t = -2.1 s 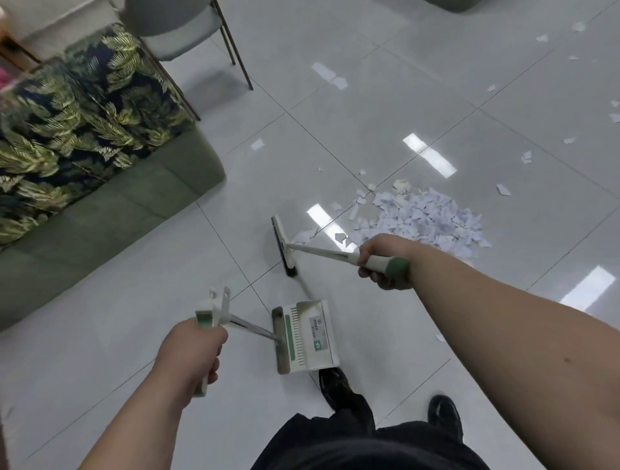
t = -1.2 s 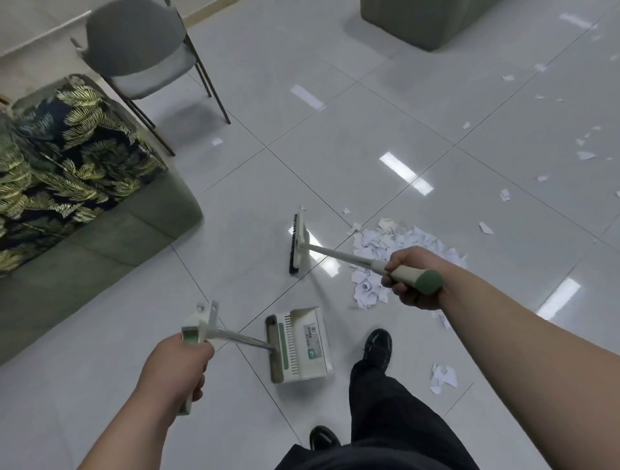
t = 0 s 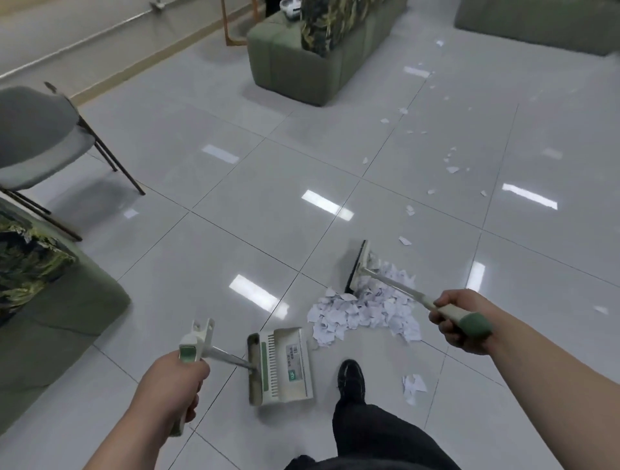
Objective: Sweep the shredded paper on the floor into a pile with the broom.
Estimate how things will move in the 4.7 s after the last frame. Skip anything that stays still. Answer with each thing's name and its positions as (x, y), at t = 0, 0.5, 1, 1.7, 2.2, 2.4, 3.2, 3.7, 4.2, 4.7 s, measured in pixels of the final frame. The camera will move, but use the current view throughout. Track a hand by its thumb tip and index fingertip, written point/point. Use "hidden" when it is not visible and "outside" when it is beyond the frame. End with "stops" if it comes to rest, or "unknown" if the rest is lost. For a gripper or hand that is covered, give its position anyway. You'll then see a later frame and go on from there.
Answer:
white and green broom: (399, 287) (357, 356) (459, 346) (585, 283) (587, 417) outside outside outside outside (532, 208)
long-handled white dustpan: (275, 366) outside (374, 460) (533, 450) outside outside outside outside outside (518, 248)
pile of shredded white paper: (370, 305) (383, 330) (450, 317) (568, 280) (593, 326) (593, 326) (616, 272) outside (533, 110) (533, 110)
left hand: (197, 376)/(197, 375) (189, 461)/(188, 459) (306, 467)/(311, 466) outside outside outside outside outside (580, 289)/(589, 287) (476, 242)/(481, 237)
right hand: (437, 310)/(431, 311) (422, 382)/(413, 379) (521, 354)/(510, 357) outside/(617, 293) outside outside outside outside outside (575, 209)/(569, 215)

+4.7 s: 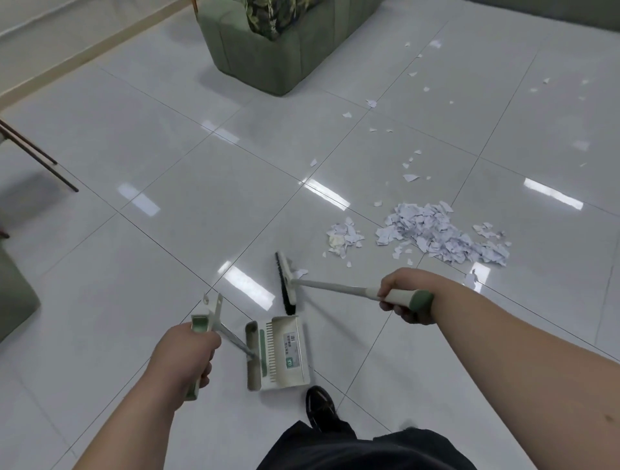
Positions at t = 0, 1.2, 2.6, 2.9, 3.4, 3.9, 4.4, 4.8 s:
white and green broom: (337, 288) (378, 194) (357, 63) (348, 72) (430, 78) (435, 48) (438, 28) (493, 38)
long-handled white dustpan: (273, 354) (335, 247) (333, 84) (305, 73) (326, 62) (375, 58) (404, 34) (430, 24)
left hand: (210, 346)/(207, 343) (275, 243)/(274, 241) (295, 70)/(294, 65) (282, 64)/(282, 59) (306, 50)/(307, 44) (339, 39)/(340, 34) (372, 15)/(374, 10) (406, 0)/outside
right hand: (383, 298)/(382, 302) (416, 202)/(411, 210) (380, 71)/(378, 76) (369, 77)/(366, 85) (446, 80)/(444, 89) (450, 55)/(449, 61) (456, 35)/(452, 41) (512, 42)/(507, 49)

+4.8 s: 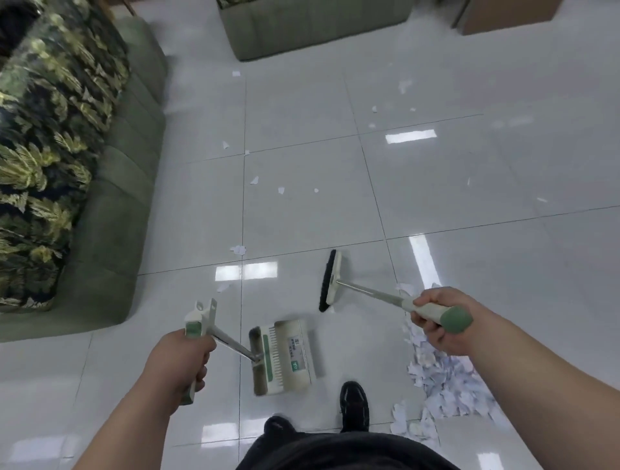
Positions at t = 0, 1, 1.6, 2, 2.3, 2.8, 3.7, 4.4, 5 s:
white and green broom: (376, 295) (196, 265) (151, 266) (218, 266) (291, 285) (267, 204) (218, 86) (182, 67) (195, 87)
long-handled white dustpan: (277, 358) (158, 324) (75, 339) (109, 314) (147, 287) (162, 222) (197, 110) (164, 90) (146, 89)
left hand: (208, 350)/(205, 351) (99, 321)/(91, 321) (38, 340)/(38, 341) (72, 302)/(68, 302) (101, 272)/(98, 271) (121, 213)/(116, 210) (141, 113)/(140, 109) (116, 89)/(113, 87) (119, 78)/(117, 75)
right hand: (416, 308)/(411, 308) (219, 277)/(221, 277) (176, 273)/(180, 274) (240, 275)/(245, 277) (308, 303)/(312, 308) (277, 214)/(285, 217) (233, 92)/(234, 96) (191, 74)/(193, 77) (206, 95)/(208, 100)

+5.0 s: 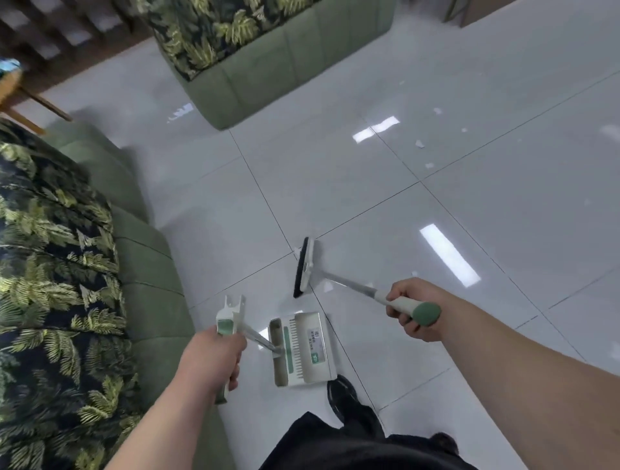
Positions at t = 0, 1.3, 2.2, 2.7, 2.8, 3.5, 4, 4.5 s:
white and green broom: (349, 284) outside outside outside outside hidden outside outside
long-handled white dustpan: (297, 349) (600, 441) outside outside outside outside outside outside
left hand: (236, 348)/(235, 350) (542, 358)/(552, 364) outside outside outside outside outside outside
right hand: (391, 302)/(387, 303) outside outside outside outside unknown

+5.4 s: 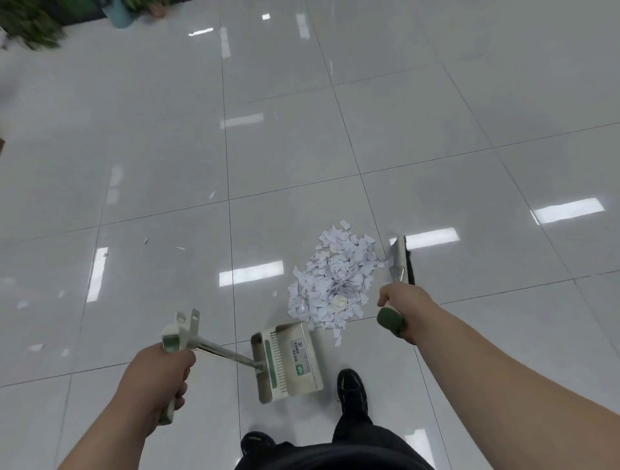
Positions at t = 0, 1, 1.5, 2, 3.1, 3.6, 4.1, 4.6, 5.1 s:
white and green broom: (399, 276) (107, 276) outside outside outside outside outside outside outside
long-handled white dustpan: (282, 363) (14, 376) outside outside outside outside outside outside outside
left hand: (185, 366)/(181, 366) outside outside outside outside outside outside outside outside
right hand: (384, 307)/(385, 299) (127, 311)/(113, 311) outside outside outside outside outside outside outside

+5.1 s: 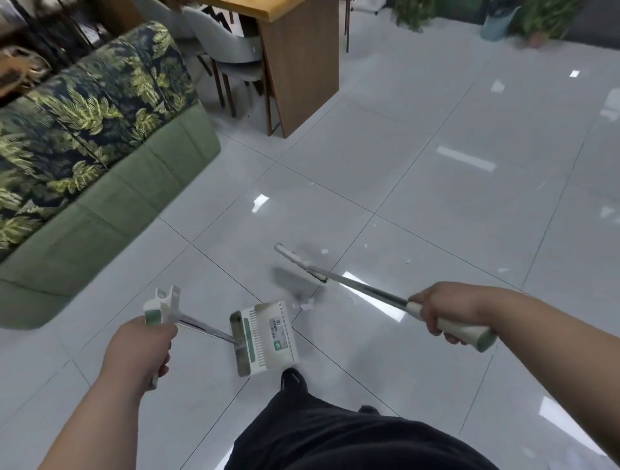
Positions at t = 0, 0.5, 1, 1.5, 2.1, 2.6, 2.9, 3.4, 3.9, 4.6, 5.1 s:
white and green broom: (370, 292) (307, 329) (433, 376) (359, 292) (365, 208) (479, 201) (488, 177) (357, 119) (329, 123) (464, 216) (598, 333)
long-handled white dustpan: (260, 339) (225, 365) (249, 336) (254, 307) (280, 233) (356, 191) (372, 180) (323, 144) (294, 126) (395, 157) (476, 220)
left hand: (167, 333)/(169, 334) (153, 353)/(155, 355) (207, 313)/(209, 314) (197, 288)/(198, 289) (246, 219)/(248, 220) (303, 164)/(307, 165) (326, 147)/(329, 146) (281, 119)/(283, 117) (268, 108)/(269, 107) (368, 124)/(369, 122) (442, 157)/(443, 157)
right hand: (437, 329)/(420, 321) (344, 349)/(340, 346) (451, 414)/(452, 410) (389, 337)/(387, 332) (394, 222)/(394, 228) (509, 215)/(503, 217) (505, 189)/(500, 193) (371, 134)/(368, 139) (343, 137)/(340, 142) (482, 244)/(474, 252) (611, 370)/(599, 374)

